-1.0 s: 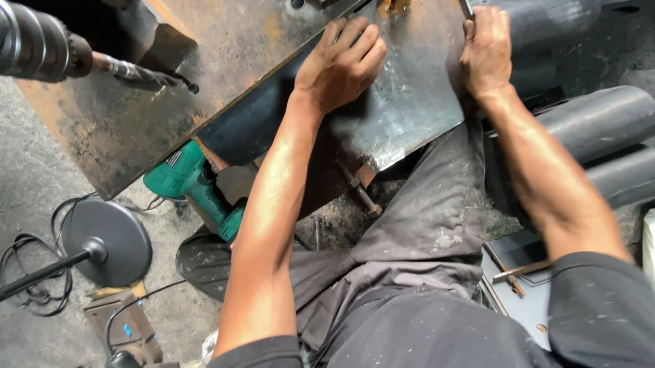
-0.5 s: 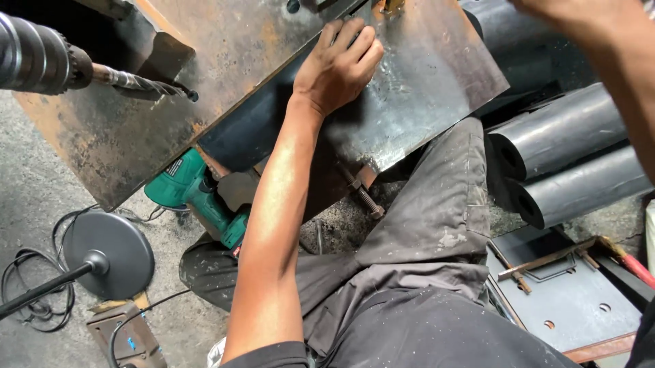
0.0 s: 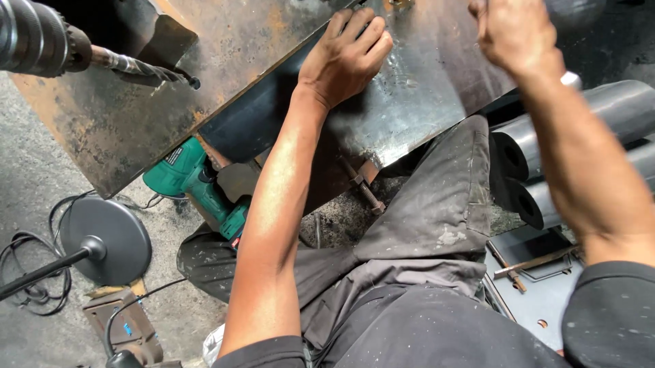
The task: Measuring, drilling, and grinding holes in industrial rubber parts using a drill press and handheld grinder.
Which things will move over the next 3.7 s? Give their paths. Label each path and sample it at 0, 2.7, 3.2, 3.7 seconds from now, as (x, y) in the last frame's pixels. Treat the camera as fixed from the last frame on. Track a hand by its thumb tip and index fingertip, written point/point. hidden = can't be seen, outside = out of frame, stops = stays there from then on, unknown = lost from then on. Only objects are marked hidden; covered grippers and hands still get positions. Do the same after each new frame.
black rubber block with two drilled holes: (276, 100) (269, 92) (272, 90) (262, 90)
silver combination wrench: (558, 74) outside (624, 56) hidden
left hand: (373, 48)/(375, 43) (369, 37)/(371, 26) (375, 36)/(371, 26) (368, 37)/(367, 25)
right hand: (480, 17)/(487, 3) (492, 5)/outside (533, 18)/(537, 8) unknown

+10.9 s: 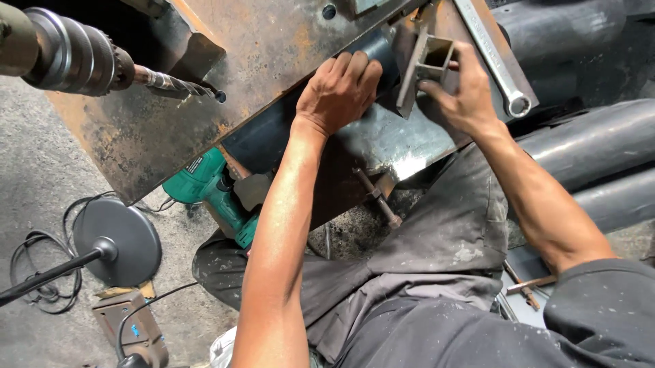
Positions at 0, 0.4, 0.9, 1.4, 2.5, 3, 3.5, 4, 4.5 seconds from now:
black rubber block with two drilled holes: (295, 112) (298, 110) (302, 111) (301, 112) (303, 112) (301, 117) (367, 127) (495, 143) (568, 174)
steel bracket with square tube: (426, 67) (448, 66) hidden hidden hidden hidden hidden hidden hidden
left hand: (374, 77)/(369, 66) (372, 77)/(370, 65) (371, 80)/(366, 72) (372, 77)/(369, 68) (367, 72)/(364, 75) (315, 178)/(303, 169) (284, 201)/(255, 196) (436, 161)/(413, 121) (641, 248)/(636, 198)
right hand: (423, 83)/(442, 50) (449, 80)/(471, 54) unknown

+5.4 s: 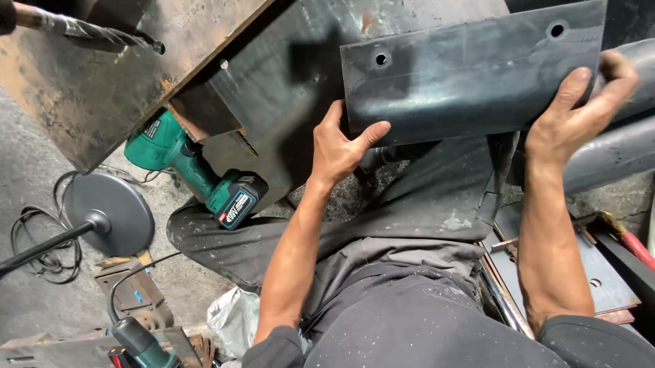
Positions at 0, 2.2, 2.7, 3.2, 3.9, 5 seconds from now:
black rubber block with two drilled holes: (471, 77) (429, 81) (441, 85) stops
left hand: (388, 125)/(363, 105) (325, 99)/(306, 81) (292, 94)/(310, 97) (286, 99)/(305, 102) (296, 94)/(311, 109) (305, 94)/(317, 106)

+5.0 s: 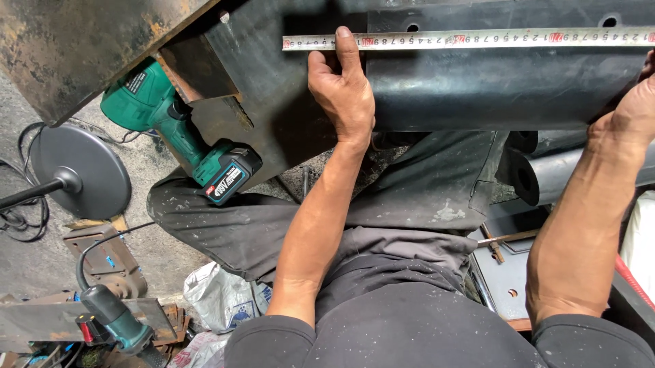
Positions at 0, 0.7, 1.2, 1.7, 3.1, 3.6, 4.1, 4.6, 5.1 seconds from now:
black rubber block with two drilled holes: (499, 67) (499, 67) (499, 67) (499, 67) (499, 9) (503, 7) (504, 9) (502, 8) (499, 11)
measuring tape strip: (481, 40) (523, 22) (542, 23) (492, 160) (578, 88) (574, 112) (569, 114) (570, 115) (558, 123)
left hand: (345, 32)/(352, 51) outside/(369, 18) outside/(379, 10) (477, 86)/(472, 89) outside outside outside outside outside
right hand: outside/(637, 52) outside outside (524, 147)/(539, 136) outside outside outside outside (648, 6)/(632, 27)

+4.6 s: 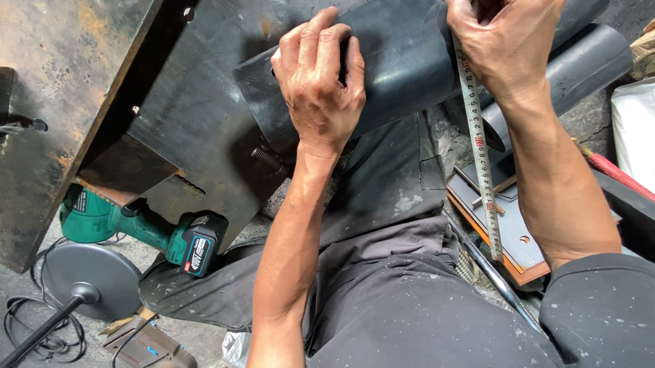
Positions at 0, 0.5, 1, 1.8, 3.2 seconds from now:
black rubber block with two drilled holes: (377, 67) (375, 72) (365, 107) (386, 100) (340, 92)
measuring tape strip: (477, 133) (479, 135) (527, 244) (492, 336) (470, 283)
left hand: (353, 41)/(345, 30) (352, 47)/(346, 38) (378, 62)/(366, 63) (395, 41)/(351, 70) (288, 55)/(307, 30)
right hand: (471, 1)/(470, 17) (481, 17)/(482, 36) (525, 241)/(526, 236) (474, 305)/(478, 305) (479, 290)/(487, 283)

